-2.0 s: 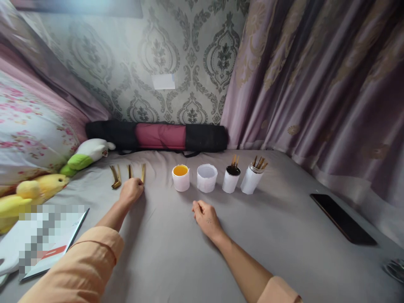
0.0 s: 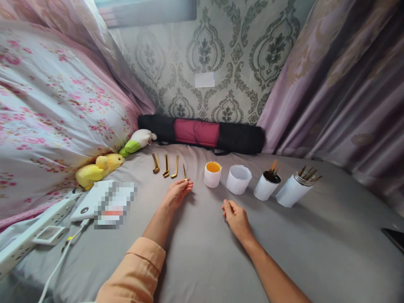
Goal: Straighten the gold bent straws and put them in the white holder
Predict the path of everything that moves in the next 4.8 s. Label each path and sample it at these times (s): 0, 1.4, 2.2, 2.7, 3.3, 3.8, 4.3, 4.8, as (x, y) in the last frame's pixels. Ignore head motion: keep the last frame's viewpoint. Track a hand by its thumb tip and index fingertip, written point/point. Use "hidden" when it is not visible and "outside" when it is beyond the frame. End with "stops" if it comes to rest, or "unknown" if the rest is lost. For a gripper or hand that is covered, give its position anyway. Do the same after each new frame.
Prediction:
gold bent straw: (185, 173) (196, 182) (209, 177) (220, 184) (230, 194) (231, 198) stops
left hand: (190, 182)/(190, 180) (206, 198)/(207, 192) (204, 203)/(211, 197) (204, 206)/(212, 199) (207, 208)/(214, 201) (210, 209)/(216, 203) (210, 209)/(216, 204) (209, 205)/(215, 202)
right hand: (225, 202)/(223, 211) (227, 201)/(223, 210) (226, 203)/(222, 203) (226, 203)/(223, 202) (223, 206)/(222, 200) (227, 201)/(223, 200) stops

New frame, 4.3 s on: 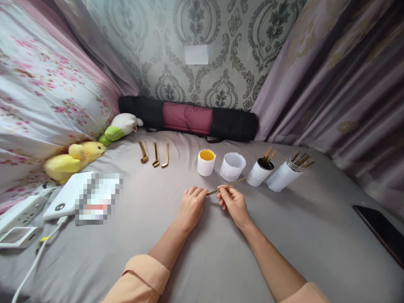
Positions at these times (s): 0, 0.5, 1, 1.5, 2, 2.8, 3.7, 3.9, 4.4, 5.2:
left hand: (204, 197)/(210, 192) (204, 194)/(209, 190) (204, 191)/(206, 189) (208, 191)/(210, 193) (211, 194)/(213, 196) (213, 198)/(216, 199) (212, 200)/(216, 201) stops
right hand: (222, 189)/(218, 189) (225, 188)/(220, 188) (227, 187)/(223, 188) (228, 187)/(224, 189) (228, 188)/(224, 189) (228, 188)/(224, 190) (234, 186)/(229, 187) (238, 184)/(232, 185) (249, 182)/(241, 183) (259, 179)/(252, 179)

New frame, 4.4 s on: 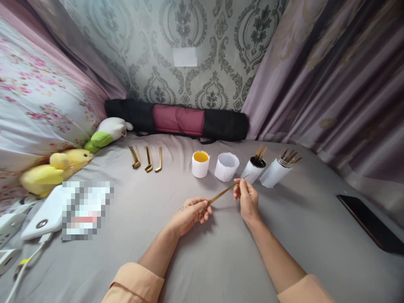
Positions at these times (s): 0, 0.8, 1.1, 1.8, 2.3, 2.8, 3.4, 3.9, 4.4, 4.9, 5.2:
gold bent straw: (225, 190) (227, 191) (227, 191) (229, 192) (238, 193) (261, 184) (285, 167) (297, 155) (292, 151) (283, 155) (278, 156)
left hand: (208, 201)/(212, 203) (208, 202)/(213, 204) (208, 202)/(212, 203) (207, 201)/(213, 203) (206, 200)/(211, 200) (203, 198)/(207, 196) stops
right hand: (243, 181)/(235, 182) (253, 177)/(246, 177) (253, 177)/(247, 178) (256, 179)/(251, 182) (267, 177)/(261, 180) (291, 167)/(286, 171) (324, 146)/(317, 152) (340, 138)/(330, 144) (328, 133)/(318, 138) (304, 134)/(297, 139) (295, 137)/(289, 141)

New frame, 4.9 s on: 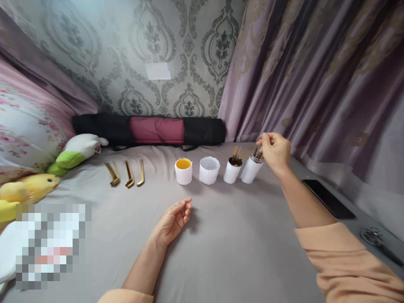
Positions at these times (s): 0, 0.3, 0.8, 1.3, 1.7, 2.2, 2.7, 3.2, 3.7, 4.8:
gold bent straw: (251, 152) (247, 154) (242, 156) (241, 158) (240, 159) (239, 159) (239, 159) (239, 155) stops
right hand: (264, 134)/(260, 138) (258, 137)/(255, 140) (252, 140)/(249, 145) (247, 144)/(245, 149) (246, 148)/(243, 152) (244, 150)/(240, 153) (244, 151)/(240, 153) (247, 150)/(243, 153) (249, 151)/(245, 155) (219, 177)/(218, 183)

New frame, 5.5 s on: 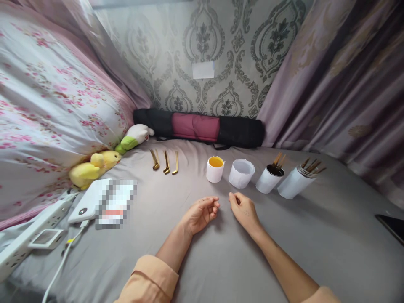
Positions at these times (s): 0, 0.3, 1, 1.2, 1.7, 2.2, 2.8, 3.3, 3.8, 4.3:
left hand: (214, 199)/(217, 199) (215, 198)/(218, 198) (201, 185)/(201, 185) (198, 182)/(197, 182) (188, 179)/(188, 178) (178, 174)/(178, 173) (176, 172)/(176, 170) stops

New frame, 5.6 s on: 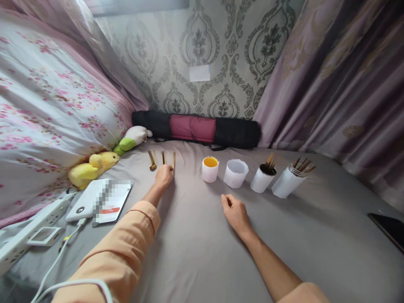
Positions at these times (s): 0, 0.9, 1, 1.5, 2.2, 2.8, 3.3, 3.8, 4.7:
gold bent straw: (174, 161) (175, 160) (177, 161) (179, 166) (184, 172) (188, 174) (191, 175) (196, 171) (216, 173)
left hand: (173, 171)/(174, 171) (178, 169)/(177, 168) (179, 170)/(177, 169) (183, 174)/(183, 173) (192, 183)/(193, 180) (200, 188)/(203, 185) (204, 192)/(206, 187) (204, 195)/(208, 189) (204, 199)/(211, 191)
right hand: (224, 197)/(223, 205) (224, 197)/(224, 206) (224, 197)/(224, 206) (223, 197)/(224, 206) (223, 197)/(223, 204) (223, 197)/(223, 205) (223, 196)/(222, 203) (224, 196)/(222, 202) (224, 198)/(222, 196)

